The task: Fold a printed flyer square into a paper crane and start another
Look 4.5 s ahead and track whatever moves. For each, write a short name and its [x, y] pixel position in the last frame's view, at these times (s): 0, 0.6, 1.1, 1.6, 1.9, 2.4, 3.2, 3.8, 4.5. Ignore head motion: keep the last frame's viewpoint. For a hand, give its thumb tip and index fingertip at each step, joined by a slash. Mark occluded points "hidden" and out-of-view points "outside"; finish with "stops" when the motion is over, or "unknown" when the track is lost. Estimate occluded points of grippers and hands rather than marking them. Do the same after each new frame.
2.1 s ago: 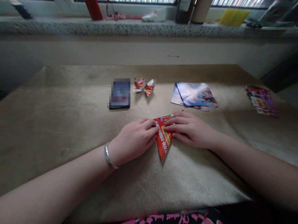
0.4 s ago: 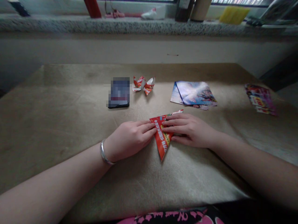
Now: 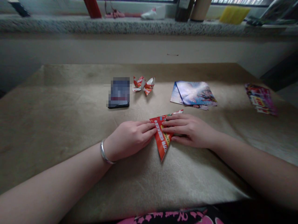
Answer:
left hand: [153, 136]/[158, 131] [154, 136]/[158, 131] [157, 135]/[160, 128] [157, 135]/[160, 129] [158, 134]/[161, 129] [159, 137]/[160, 129] [160, 139]/[160, 130] stops
right hand: [172, 139]/[162, 132] [172, 139]/[162, 133] [173, 139]/[164, 132] [172, 135]/[168, 135] [172, 135]/[173, 136] [176, 135]/[175, 137] [178, 137]/[174, 138] [182, 126]/[181, 128] [184, 117]/[186, 118]

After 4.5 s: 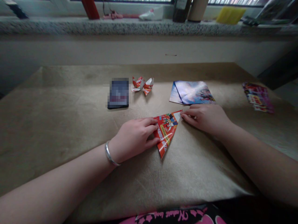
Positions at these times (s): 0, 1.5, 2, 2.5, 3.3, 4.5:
red and blue printed flyer square: [165, 129] [165, 128] [165, 127] [166, 127] [165, 126] [162, 116]
left hand: [159, 138]/[159, 129] [160, 136]/[160, 128] [159, 135]/[160, 127] [159, 135]/[159, 127] [164, 149]/[167, 142] [152, 129]/[158, 128]
right hand: [183, 116]/[185, 117] [180, 134]/[175, 135] [178, 139]/[173, 142] [176, 145]/[171, 148] [173, 138]/[169, 138] [174, 126]/[164, 127]

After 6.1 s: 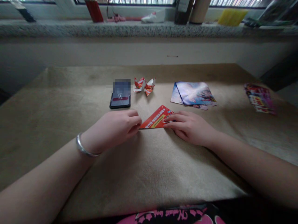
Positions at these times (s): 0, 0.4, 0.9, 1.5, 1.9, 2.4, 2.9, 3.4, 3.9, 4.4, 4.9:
red and blue printed flyer square: [160, 119] [162, 119] [166, 126] [167, 120] [165, 121] [166, 118] [165, 118] [165, 118] [169, 110] [166, 119] [165, 119]
left hand: [138, 128]/[137, 128] [152, 129]/[155, 126] [155, 135]/[155, 133] [166, 129]/[161, 128] [166, 130]/[161, 130] [156, 123]/[150, 127] [152, 118]/[145, 123] [152, 120]/[146, 124] [151, 117]/[150, 120] [158, 124]/[156, 125] [161, 126]/[162, 127]
right hand: [174, 128]/[165, 128] [172, 130]/[167, 127] [175, 137]/[175, 136] [173, 130]/[171, 128] [173, 129]/[172, 130] [183, 124]/[180, 125] [192, 120]/[190, 119] [194, 117]/[193, 116] [198, 108]/[195, 104] [175, 130]/[174, 128] [174, 128]/[173, 127]

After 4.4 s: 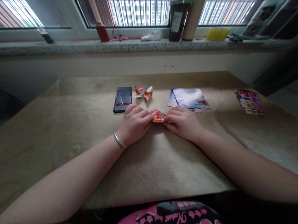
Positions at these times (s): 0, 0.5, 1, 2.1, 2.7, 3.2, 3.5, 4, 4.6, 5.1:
red and blue printed flyer square: [158, 116] [157, 116] [158, 116] [159, 117] [160, 117] [157, 123] [154, 129] [157, 128] [156, 130] [158, 125]
left hand: [152, 120]/[151, 121] [154, 121]/[155, 122] [157, 126]/[156, 125] [146, 122]/[145, 123] [140, 120]/[140, 121] [144, 120]/[145, 121] [146, 124]/[152, 119] [146, 129]/[150, 122] [147, 133]/[155, 121] [153, 132]/[154, 122]
right hand: [164, 124]/[164, 123] [165, 123]/[164, 122] [161, 126]/[161, 126] [169, 123]/[169, 124] [171, 123]/[171, 124] [166, 127]/[166, 128] [164, 130]/[163, 129] [167, 123]/[166, 123] [164, 130]/[157, 121] [162, 138]/[161, 128]

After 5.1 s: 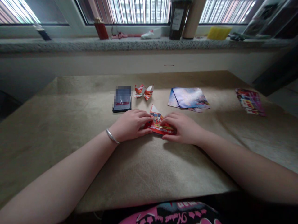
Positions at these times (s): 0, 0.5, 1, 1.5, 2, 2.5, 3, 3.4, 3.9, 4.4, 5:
red and blue printed flyer square: [158, 124] [157, 119] [162, 120] [165, 118] [164, 124] [162, 124] [162, 124] [161, 123] [160, 123] [161, 123] [162, 119]
left hand: [152, 131]/[154, 121] [153, 129]/[152, 119] [152, 127]/[149, 120] [152, 129]/[156, 123] [155, 135]/[160, 121] [157, 141]/[159, 122] [154, 134]/[161, 124] [150, 130]/[158, 124] [149, 128]/[157, 123] [152, 135]/[159, 124] [149, 130]/[156, 127]
right hand: [162, 138]/[161, 128] [166, 129]/[165, 129] [172, 119]/[173, 121] [177, 115]/[180, 117] [176, 119]/[180, 121] [173, 118]/[172, 113] [176, 123]/[165, 126] [172, 126]/[163, 126] [178, 129]/[165, 127] [176, 130]/[170, 131] [173, 125]/[171, 127]

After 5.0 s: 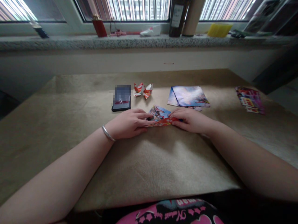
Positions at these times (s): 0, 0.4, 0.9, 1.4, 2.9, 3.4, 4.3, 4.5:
red and blue printed flyer square: [161, 118] [161, 120] [161, 118] [159, 118] [160, 123] [161, 123] [153, 125] [153, 126]
left hand: [147, 129]/[155, 125] [150, 128]/[155, 120] [152, 129]/[160, 119] [154, 131]/[160, 121] [145, 125]/[154, 123] [149, 132]/[154, 131] [139, 134]/[146, 131] [138, 134]/[145, 131]
right hand: [172, 123]/[169, 125] [170, 119]/[174, 125] [167, 116]/[173, 120] [165, 125]/[162, 123] [169, 121]/[162, 118] [167, 123]/[160, 120] [157, 128]/[148, 122] [157, 128]/[149, 123]

